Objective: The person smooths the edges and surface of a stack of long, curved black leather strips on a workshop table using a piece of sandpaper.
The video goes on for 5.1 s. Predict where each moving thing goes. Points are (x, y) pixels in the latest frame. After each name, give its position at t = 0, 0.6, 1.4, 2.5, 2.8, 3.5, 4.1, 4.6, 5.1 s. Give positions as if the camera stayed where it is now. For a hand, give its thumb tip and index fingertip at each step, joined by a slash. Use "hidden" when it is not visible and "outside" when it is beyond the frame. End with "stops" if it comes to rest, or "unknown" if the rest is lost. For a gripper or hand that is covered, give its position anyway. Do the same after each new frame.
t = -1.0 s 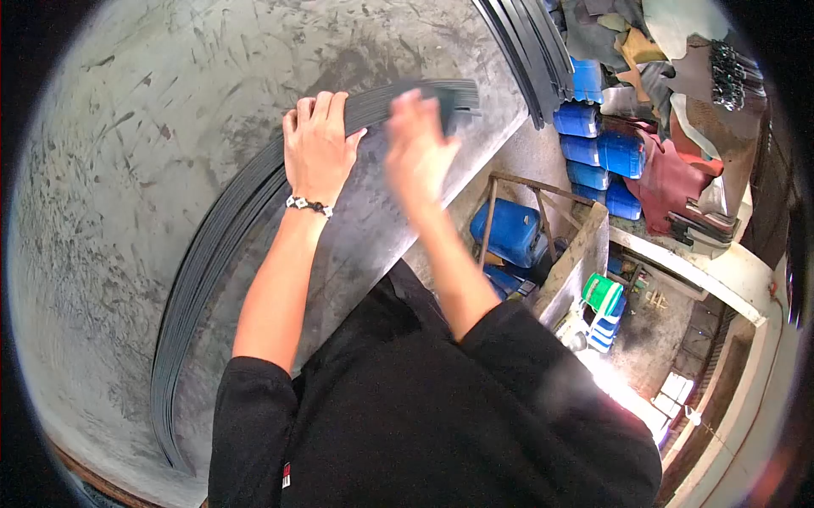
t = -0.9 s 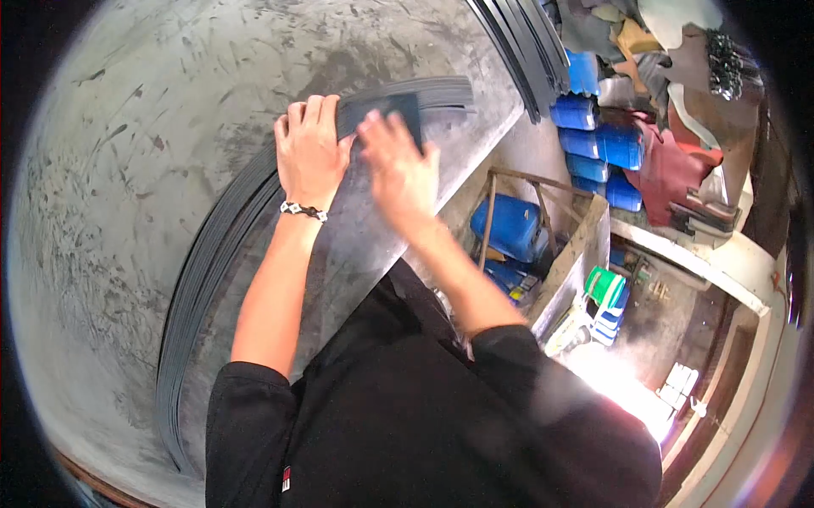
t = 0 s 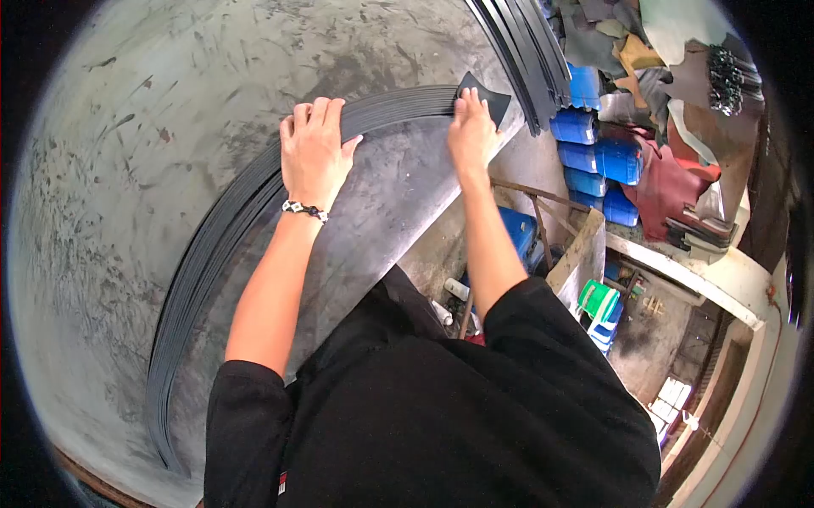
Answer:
stack of long curved black leather strips: (257, 185) (262, 182) (296, 155) (334, 142) (368, 126) (346, 135) (289, 191) (226, 214) (193, 287)
dark square piece of sandpaper: (482, 103) (433, 104) (486, 110) (481, 87) (479, 85) (464, 91) (457, 80) (431, 97) (294, 159)
left hand: (353, 139)/(341, 102) (352, 137)/(341, 101) (351, 137)/(341, 100) (419, 134)/(403, 75) (452, 115)/(445, 74) (442, 113)/(441, 71) (419, 132)/(401, 74) (251, 221)/(205, 198) (251, 221)/(211, 201)
right hand: (450, 103)/(455, 89) (407, 119)/(411, 97) (482, 111)/(486, 98) (485, 97)/(496, 84) (485, 97)/(496, 83) (491, 103)/(483, 86) (472, 106)/(477, 82) (436, 126)/(429, 90) (271, 227)/(249, 199)

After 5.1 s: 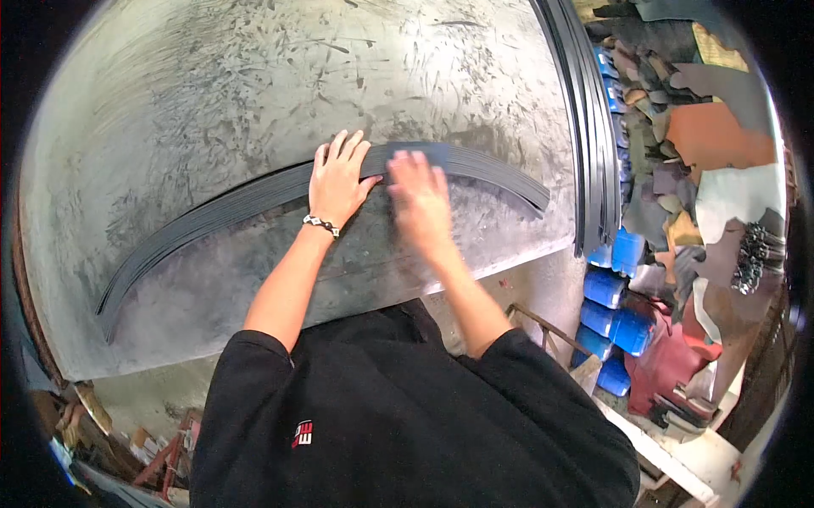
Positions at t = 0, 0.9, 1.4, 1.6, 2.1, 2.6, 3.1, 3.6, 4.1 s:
stack of long curved black leather strips: (312, 178) (296, 179) (334, 174) (364, 166) (443, 196) (410, 204) (324, 221) (247, 231) (184, 250)
dark square piece of sandpaper: (418, 169) (477, 180) (446, 233) (437, 235) (437, 235) (437, 235) (437, 235) (437, 235) hidden
left hand: (377, 178)/(365, 143) (375, 179)/(365, 146) (376, 178)/(368, 137) (398, 184)/(392, 131) (483, 195)/(494, 166) (483, 201)/(488, 169) (388, 222)/(364, 182) (380, 211)/(366, 181) (222, 252)/(191, 225)
right hand: (392, 189)/(392, 161) (444, 184)/(459, 163) (405, 267)/(438, 220) (494, 243)/(525, 211) (544, 194)/(552, 165) (504, 199)/(515, 167) (507, 201)/(518, 174) (400, 217)/(400, 172) (401, 209)/(392, 175)

